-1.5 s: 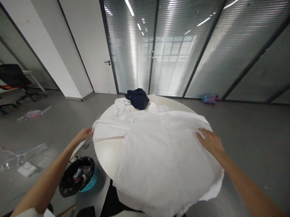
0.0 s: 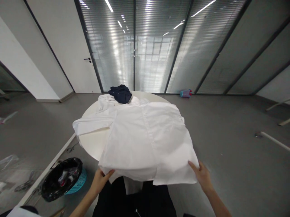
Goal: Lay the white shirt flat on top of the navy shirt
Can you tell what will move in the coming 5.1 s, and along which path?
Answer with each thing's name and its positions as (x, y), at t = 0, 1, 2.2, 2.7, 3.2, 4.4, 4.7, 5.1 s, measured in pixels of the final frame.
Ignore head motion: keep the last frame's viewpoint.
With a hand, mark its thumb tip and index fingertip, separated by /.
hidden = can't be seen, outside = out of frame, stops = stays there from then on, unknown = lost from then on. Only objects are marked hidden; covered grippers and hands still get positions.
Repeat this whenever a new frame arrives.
white long-sleeved shirt: (145, 139) (138, 134) (135, 129) (137, 146) stops
navy short-sleeved shirt: (121, 94) (121, 94) (123, 93) (122, 87) hidden (135, 118) stops
left hand: (115, 168)/(113, 168) (136, 119)/(136, 112) (122, 102)/(124, 95) (121, 84)/(121, 87) unknown
right hand: (187, 161)/(188, 162) (143, 102)/(139, 101) (143, 111)/(142, 111) (143, 111)/(142, 110) (141, 106)/(141, 102) (154, 118)/(153, 117) (147, 123)/(148, 118) (144, 127)/(146, 119)

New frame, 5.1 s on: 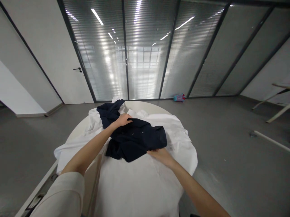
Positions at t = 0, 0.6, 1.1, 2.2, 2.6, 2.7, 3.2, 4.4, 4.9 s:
navy short-sleeved shirt: (132, 137) (132, 133) (133, 134) outside (148, 130) (151, 153) (146, 165) (148, 158) (147, 160)
left hand: (132, 121)/(132, 120) (114, 111)/(117, 109) (117, 114)/(116, 113) unknown
right hand: (146, 151)/(147, 138) (151, 143)/(153, 145) (149, 143)/(151, 143) unknown

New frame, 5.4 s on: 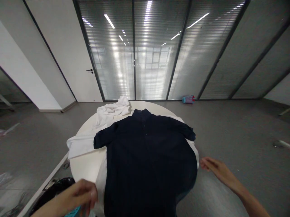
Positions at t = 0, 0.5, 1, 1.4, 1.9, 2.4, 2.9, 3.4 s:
navy short-sleeved shirt: (149, 160) (147, 162) (150, 169) (152, 170) (152, 169) (152, 170) (141, 165) (141, 165)
left hand: (95, 190)/(93, 199) outside/(119, 205) outside outside outside/(121, 216) outside/(115, 215) (118, 166)/(122, 157) (132, 130)/(128, 121)
right hand: (200, 158)/(199, 163) (188, 182)/(184, 173) (195, 192)/(192, 183) (199, 195)/(197, 186) (198, 195)/(193, 185) (198, 190)/(194, 186) (179, 141)/(178, 136) (143, 123)/(147, 118)

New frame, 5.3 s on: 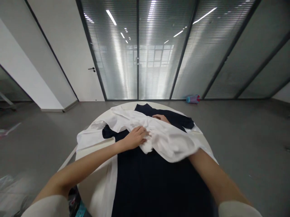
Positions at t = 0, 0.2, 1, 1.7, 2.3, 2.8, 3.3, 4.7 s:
white long-sleeved shirt: (152, 133) (154, 134) (148, 164) (145, 164) (133, 171) (135, 170) (145, 168) (139, 153)
left hand: (145, 138)/(149, 132) (142, 138)/(146, 135) (117, 157)/(119, 153) (102, 155)/(98, 157) (109, 129)/(108, 126) (118, 133)/(131, 135) (132, 143)/(130, 133) (94, 125)/(91, 123)
right hand: (154, 117)/(153, 118) (164, 121)/(159, 128) (164, 129)/(163, 126) (165, 116)/(165, 119) (123, 164)/(118, 161) (138, 128)/(140, 128) (202, 144)/(203, 144) unknown

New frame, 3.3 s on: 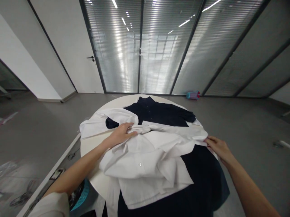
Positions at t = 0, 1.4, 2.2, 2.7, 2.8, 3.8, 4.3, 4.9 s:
white long-sleeved shirt: (147, 157) (141, 144) (140, 143) (140, 144) (140, 145) (151, 137) (286, 72) (155, 163)
left hand: (137, 133)/(135, 125) (98, 115)/(95, 114) (107, 112)/(105, 110) (106, 117)/(103, 118) (106, 117)/(102, 118) (112, 110)/(80, 95) unknown

